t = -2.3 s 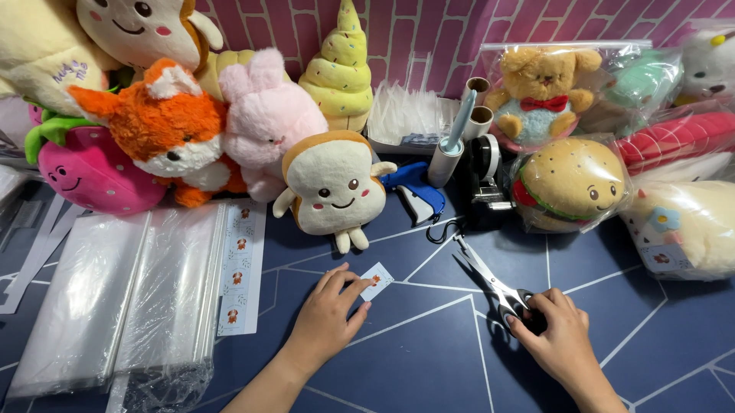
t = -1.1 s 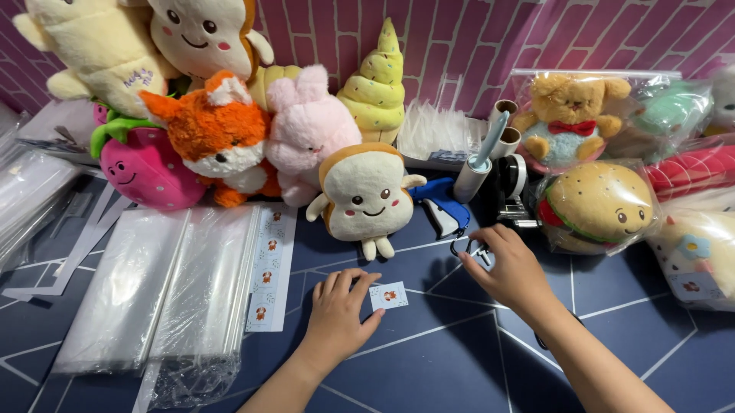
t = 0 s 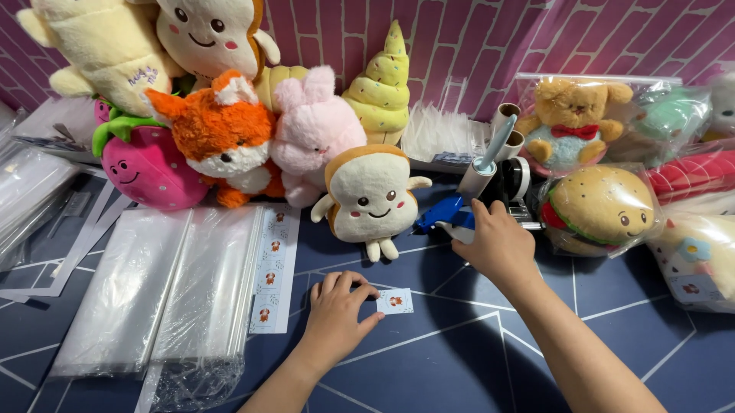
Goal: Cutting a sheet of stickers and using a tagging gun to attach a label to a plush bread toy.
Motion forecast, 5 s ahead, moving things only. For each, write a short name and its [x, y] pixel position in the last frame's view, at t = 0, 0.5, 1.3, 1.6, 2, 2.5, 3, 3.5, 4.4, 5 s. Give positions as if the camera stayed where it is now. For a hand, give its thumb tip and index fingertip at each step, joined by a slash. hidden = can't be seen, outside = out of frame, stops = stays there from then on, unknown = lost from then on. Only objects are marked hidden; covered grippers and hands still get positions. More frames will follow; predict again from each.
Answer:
blue and white tagging gun: [451, 216] [505, 246] [486, 263] stops
left hand: [382, 315]/[375, 299] [381, 316]/[376, 295] [380, 316]/[374, 306] [380, 316]/[375, 295] [379, 317]/[377, 303] [374, 310]/[368, 290] [375, 307]/[364, 289] [375, 307]/[367, 287] [374, 308]/[374, 269] [369, 310]/[383, 278]
right hand: [453, 243]/[475, 202] [506, 281]/[538, 236] [503, 291]/[480, 271] [502, 290]/[480, 273] [501, 290]/[480, 274] [500, 292]/[481, 275] [500, 292]/[485, 273] stops

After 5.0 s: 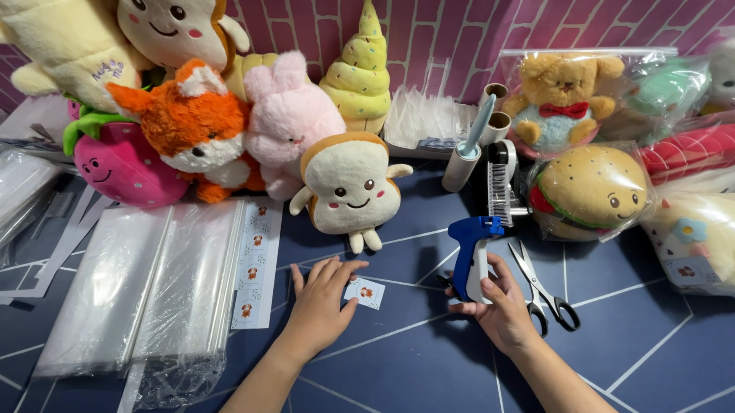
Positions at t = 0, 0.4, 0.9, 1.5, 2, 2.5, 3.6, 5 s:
small blue paper label with dog picture: [365, 293] [366, 293] [367, 295] [362, 293] [365, 295] [371, 292] [353, 269] [385, 279]
blue and white tagging gun: [472, 249] [473, 249] [474, 249] [475, 249] [477, 249] [498, 262] [446, 289] [437, 305]
left hand: [352, 300]/[367, 267] [354, 301]/[362, 265] [351, 303]/[368, 268] [365, 305]/[349, 278] [362, 305]/[366, 282] [369, 296]/[376, 257] [339, 259]/[368, 246] [376, 290]/[393, 266]
right hand: [482, 279]/[474, 259] [483, 279]/[474, 257] [483, 280]/[475, 259] [483, 279]/[475, 256] [481, 281]/[474, 257] [474, 293]/[466, 265] [431, 306]/[415, 289] [419, 312]/[400, 278]

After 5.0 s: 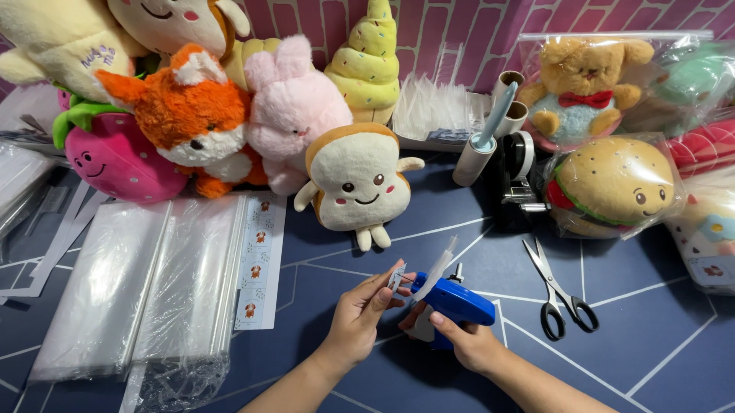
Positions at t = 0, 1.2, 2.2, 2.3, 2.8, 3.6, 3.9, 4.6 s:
small blue paper label with dog picture: [396, 278] [414, 283] hidden hidden [436, 298] [431, 299] [420, 315] [418, 317]
blue and white tagging gun: [451, 305] [457, 294] [488, 296] [487, 306] [480, 314] [477, 313] [470, 320] [467, 321]
small plush bread slice toy: [358, 179] [358, 179] [386, 241] [394, 256] [398, 251] stops
left hand: [388, 290]/[403, 263] [364, 263]/[371, 247] [355, 252]/[357, 227] [362, 264]/[365, 233] [391, 308]/[384, 258] [405, 299]/[396, 272] [406, 296]/[396, 267] [405, 303]/[395, 273]
right hand: [433, 313]/[412, 276] [438, 298]/[419, 306] [458, 304]/[449, 278] [452, 314]/[454, 267] [440, 313]/[445, 273] [438, 308]/[443, 289] [449, 329]/[437, 309] [447, 329]/[441, 317]

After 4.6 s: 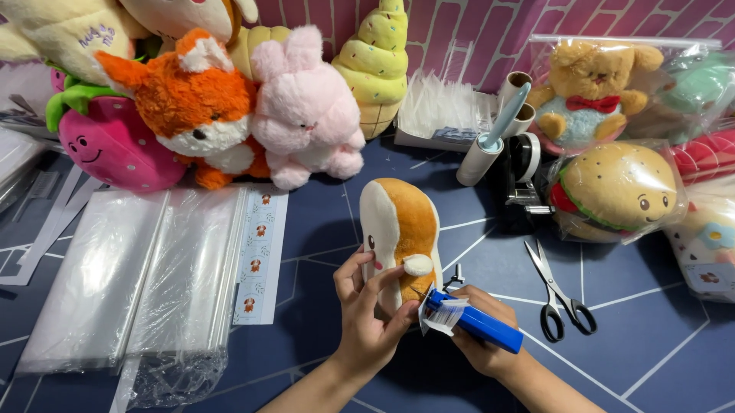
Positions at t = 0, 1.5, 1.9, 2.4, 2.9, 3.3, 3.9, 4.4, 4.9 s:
blue and white tagging gun: [472, 321] [476, 310] [481, 312] [488, 314] [476, 315] [470, 312] [469, 313] [480, 311] [483, 309]
left hand: [411, 303]/[401, 272] [400, 287]/[397, 269] [400, 290]/[398, 262] [408, 294]/[411, 265] [411, 296]/[407, 268] [410, 291]/[409, 268] [411, 294]/[414, 279] [389, 280]/[392, 257] [397, 285]/[397, 259]
right hand: [452, 329]/[445, 316] [453, 311]/[455, 315] [453, 316]/[450, 316] [462, 320]/[455, 316] [456, 322]/[456, 304] [450, 317]/[443, 308] [449, 317]/[445, 310] [460, 319]/[444, 315] [463, 316]/[449, 310]

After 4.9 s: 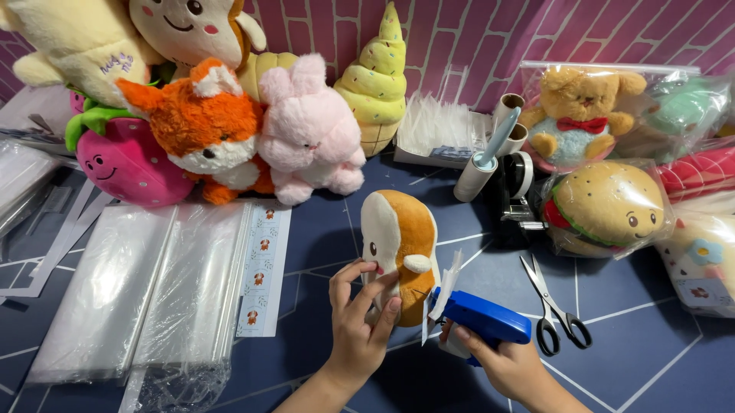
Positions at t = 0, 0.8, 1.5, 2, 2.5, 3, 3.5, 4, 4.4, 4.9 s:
small blue paper label with dog picture: [425, 322] [421, 321] [426, 324] [428, 328] [430, 329] [444, 333] [456, 361] [436, 301] [437, 310] [444, 320]
blue and white tagging gun: [479, 322] [474, 325] [471, 325] [473, 327] [473, 322] [483, 320] [490, 332] [470, 298] [488, 310] [496, 318]
small plush bread slice toy: [400, 256] [398, 257] [401, 260] [405, 264] [408, 263] [406, 265] [398, 326] [372, 286] [370, 285] [375, 290]
left hand: [395, 299]/[395, 273] [406, 304]/[402, 284] [414, 307]/[411, 290] [413, 313]/[418, 303] [419, 317]/[425, 309] [408, 327]/[412, 313] [363, 264]/[381, 259] [349, 275]/[342, 236] [349, 277]/[344, 235] [356, 281]/[351, 238]
right hand: [459, 330]/[447, 323] [450, 331]/[446, 327] [452, 331]/[446, 319] [452, 332]/[447, 328] [452, 329]/[443, 311] [453, 324]/[449, 330] [460, 347]/[455, 343] [456, 303]/[443, 294] [477, 313]/[462, 326] [486, 322]/[471, 332]

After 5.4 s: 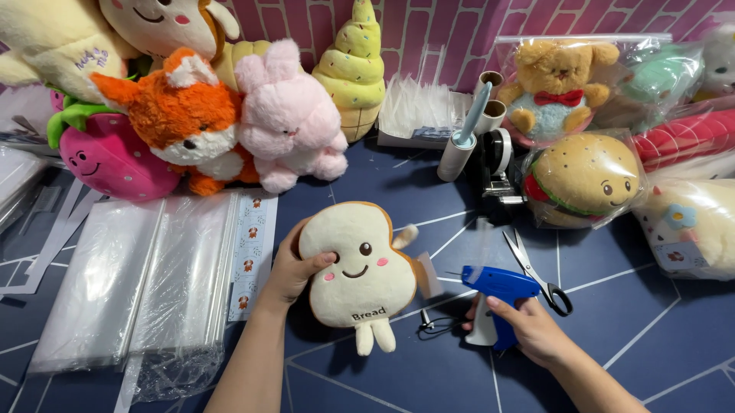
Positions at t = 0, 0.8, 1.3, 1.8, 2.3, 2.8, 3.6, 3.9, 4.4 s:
small blue paper label with dog picture: [428, 276] [423, 295] [423, 264] [424, 262] hidden hidden hidden hidden hidden
blue and white tagging gun: [498, 294] [459, 245] [452, 197] [445, 199] stops
small plush bread slice toy: [357, 265] [363, 273] [361, 273] [363, 270] [356, 243] [340, 205] [331, 174] stops
left hand: [336, 257]/[328, 221] [343, 261]/[334, 212] [339, 259]/[336, 218] [340, 258]/[324, 217] [342, 252]/[309, 204] [333, 248]/[283, 181] [321, 211]/[273, 147] [315, 258]/[290, 214] [171, 380]/[173, 366]
right hand: [488, 299]/[474, 304] [466, 260]/[465, 223] [445, 212]/[476, 169] [442, 234]/[440, 214] [402, 267]/[407, 243] [381, 233]/[389, 212] [369, 205]/[386, 181] [385, 240]/[398, 210] [426, 271]/[423, 278]

